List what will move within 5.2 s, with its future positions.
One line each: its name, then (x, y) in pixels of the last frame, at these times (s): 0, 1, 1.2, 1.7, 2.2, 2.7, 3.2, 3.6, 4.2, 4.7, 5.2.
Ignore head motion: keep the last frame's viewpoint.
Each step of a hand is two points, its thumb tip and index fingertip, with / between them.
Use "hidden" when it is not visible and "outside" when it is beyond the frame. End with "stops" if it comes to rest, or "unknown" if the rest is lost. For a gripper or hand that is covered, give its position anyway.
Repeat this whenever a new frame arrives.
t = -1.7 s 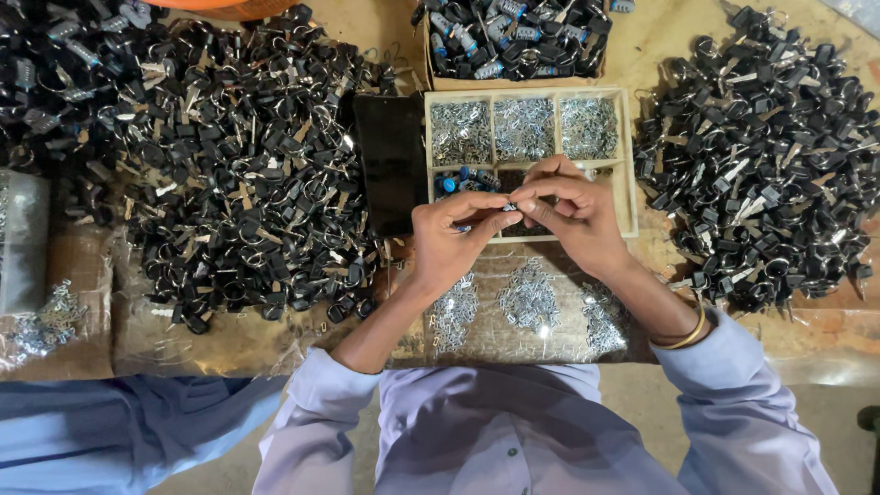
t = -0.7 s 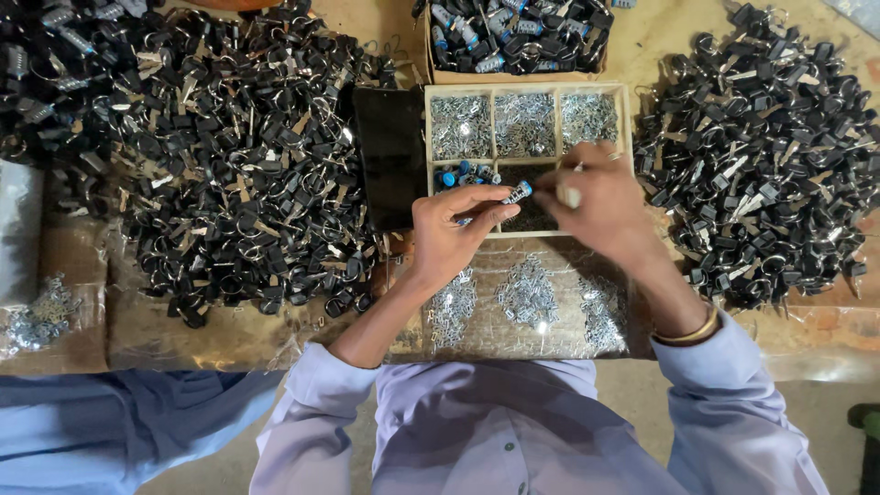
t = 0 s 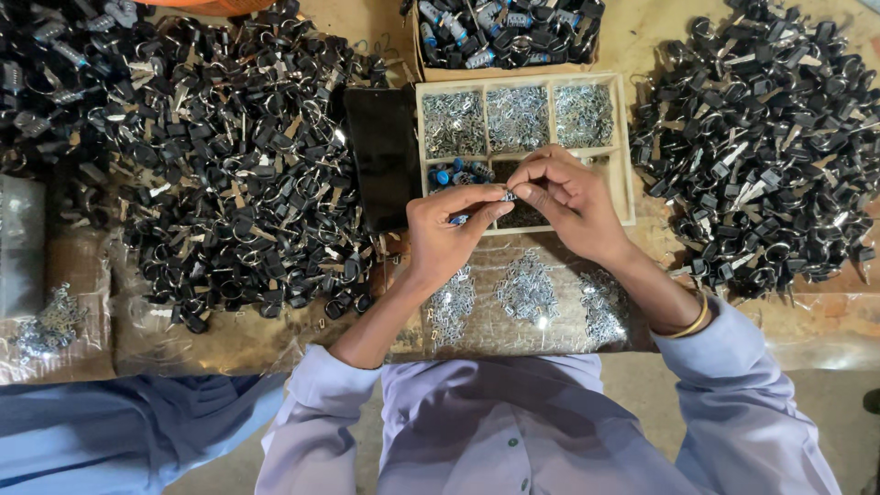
blue-capped lock cylinder: (507, 197) (514, 193) (513, 196) (513, 196) (514, 198) (519, 197) (518, 197) (514, 199) (514, 191) (510, 189) (492, 308)
black-headed keys on a ring: hidden hidden hidden hidden hidden hidden hidden hidden hidden (687, 269) (587, 236)
left hand: (505, 204)/(500, 187) (503, 206)/(499, 190) (503, 207)/(499, 191) (506, 208)/(501, 193) (507, 210)/(503, 193) (508, 210)/(504, 195) (507, 209)/(502, 193) (507, 209)/(502, 195) (504, 203)/(498, 188) (502, 201)/(496, 186) (481, 318)/(474, 307)
right hand: (520, 192)/(515, 183) (534, 175)/(538, 165) (526, 188)/(520, 183) (530, 193)/(523, 183) (534, 198)/(520, 185) (551, 167)/(541, 156) (531, 189)/(530, 181) (525, 193)/(524, 183) (656, 183)/(650, 171) (649, 248)/(669, 252) (584, 255)/(585, 244)

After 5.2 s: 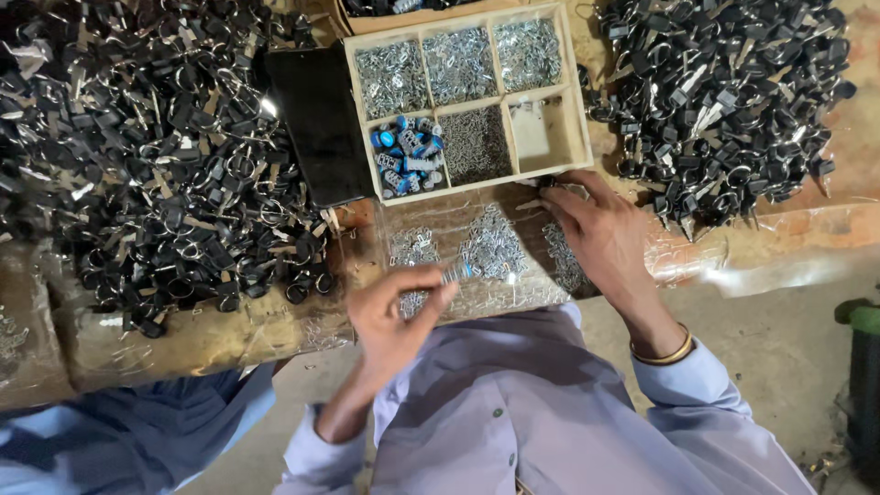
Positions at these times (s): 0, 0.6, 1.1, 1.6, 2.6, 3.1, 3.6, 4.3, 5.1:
blue-capped lock cylinder: (458, 274) (469, 330) (471, 322) (471, 312) (456, 321) (475, 317) (443, 325) (483, 314) (478, 315)
left hand: (448, 286)/(439, 275) (466, 340)/(459, 324) (468, 334)/(460, 320) (468, 328)/(458, 312) (455, 336)/(445, 324) (473, 329)/(464, 316) (444, 339)/(432, 328) (478, 330)/(471, 315) (476, 329)/(465, 317)
right hand: (550, 206)/(549, 194) (514, 327)/(519, 297) (533, 324)/(531, 309) (505, 314)/(496, 302) (493, 331)/(487, 325) (487, 321)/(493, 301) (464, 333)/(454, 305) (512, 305)/(508, 299) (504, 303)/(501, 284)

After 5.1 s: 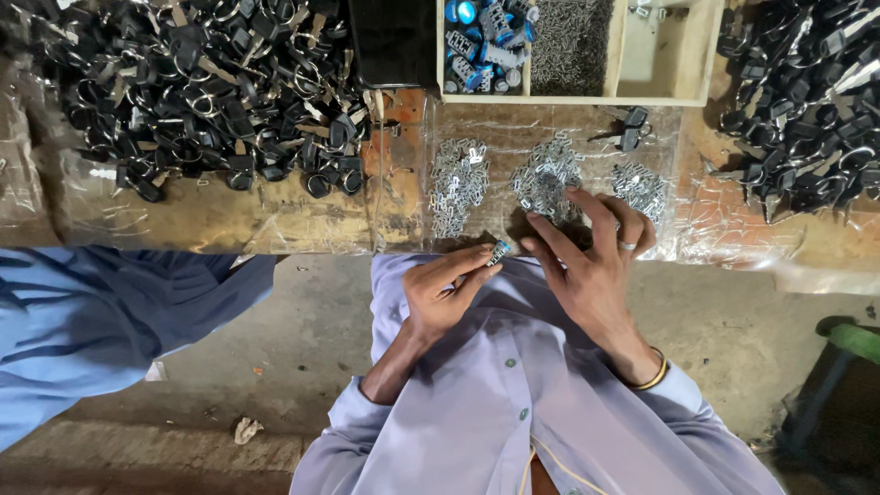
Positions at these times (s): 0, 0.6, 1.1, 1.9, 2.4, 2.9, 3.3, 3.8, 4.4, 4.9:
blue-capped lock cylinder: (498, 253) (495, 251) (500, 251) (538, 273) (503, 265) (495, 255) (497, 251) (505, 249) (496, 253) (492, 245)
left hand: (492, 267)/(484, 252) (489, 266)/(484, 250) (495, 265)/(487, 249) (520, 287)/(522, 277) (495, 277)/(490, 262) (487, 269)/(481, 251) (492, 265)/(486, 247) (494, 265)/(491, 247) (488, 266)/(481, 251) (490, 260)/(480, 244)
right hand: (529, 246)/(534, 225) (544, 269)/(542, 259) (514, 262)/(526, 250) (541, 291)/(557, 279) (569, 256)/(595, 221) (573, 272)/(583, 255) (586, 246)/(596, 242) (516, 268)/(528, 250) (519, 267)/(534, 236) (523, 263)/(520, 252)

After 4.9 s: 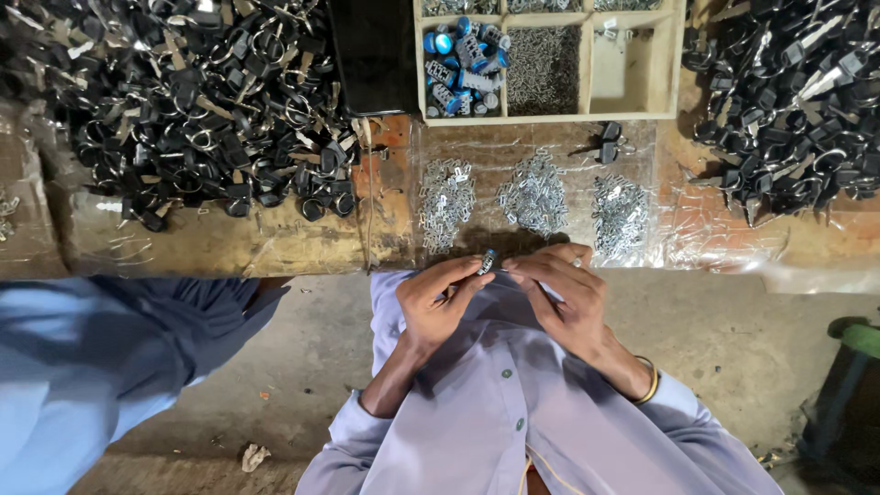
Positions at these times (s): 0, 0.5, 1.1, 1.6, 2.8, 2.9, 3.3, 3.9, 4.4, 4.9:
blue-capped lock cylinder: (487, 261) (489, 263) (503, 282) (493, 268) hidden hidden hidden hidden hidden hidden
black-headed keys on a ring: (609, 143) (609, 143) (609, 143) (620, 242) hidden hidden hidden hidden hidden hidden
blue-capped lock cylinder: hidden hidden hidden hidden hidden hidden hidden hidden (474, 42) (498, 62)
left hand: (485, 276)/(474, 260) (486, 278)/(477, 261) (500, 296)/(501, 279) (489, 272)/(487, 255) (502, 292)/(491, 266) (501, 287)/(489, 266) (479, 247)/(471, 235) (476, 46)/(463, 7) (488, 75)/(472, 42) (518, 77)/(502, 54)
right hand: (518, 277)/(513, 267) (503, 272)/(519, 262) (517, 273)/(520, 257) (614, 221)/(636, 207) unknown

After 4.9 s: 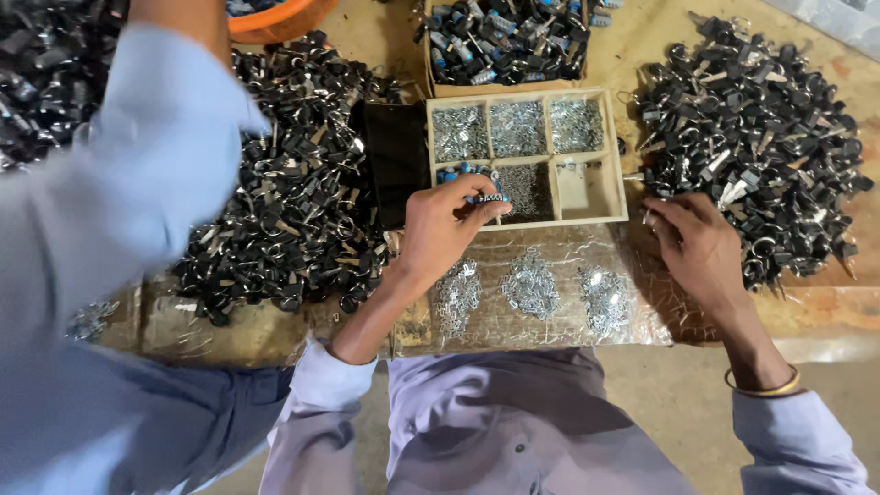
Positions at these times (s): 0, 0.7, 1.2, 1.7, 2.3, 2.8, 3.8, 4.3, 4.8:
blue-capped lock cylinder: (491, 198) (493, 198) (495, 200) (498, 197) (507, 202) (503, 205) (507, 219) stops
black-headed keys on a ring: hidden hidden hidden (650, 256) (580, 249) (575, 258) stops
left hand: (507, 208)/(493, 192) (493, 208)/(493, 189) (495, 210)/(495, 190) (497, 207)/(499, 186) (506, 214)/(505, 192) (502, 219)/(501, 200) (507, 230)/(502, 210) stops
right hand: (654, 218)/(652, 201) (638, 236)/(659, 226) (651, 240)/(651, 229) (625, 249)/(650, 260) (587, 244)/(593, 233) (538, 206)/(543, 198) (532, 218)/(519, 209) stops

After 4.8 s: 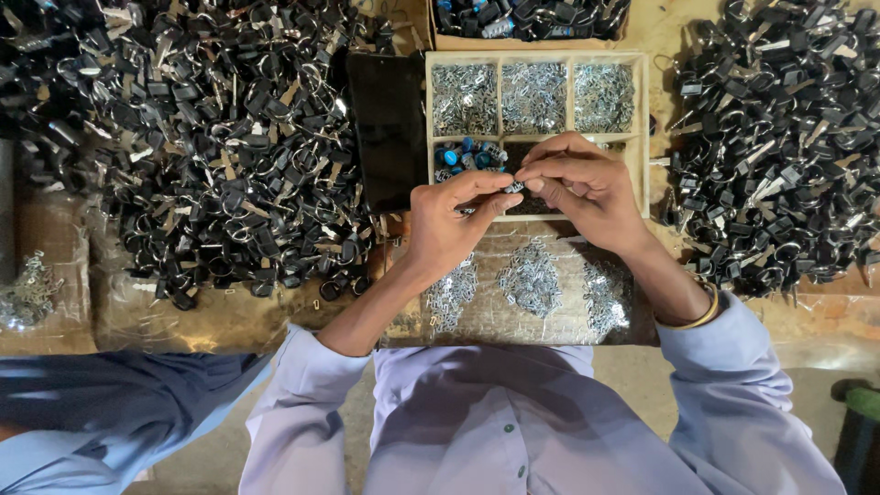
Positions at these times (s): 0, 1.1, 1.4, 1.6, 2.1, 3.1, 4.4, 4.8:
right hand: (535, 187)/(523, 174) (540, 190)/(541, 177) (534, 193)/(535, 177) (530, 195)/(531, 179) (530, 191)/(519, 184) (544, 177)/(546, 166) (532, 161)/(544, 153) (522, 179)/(522, 171)

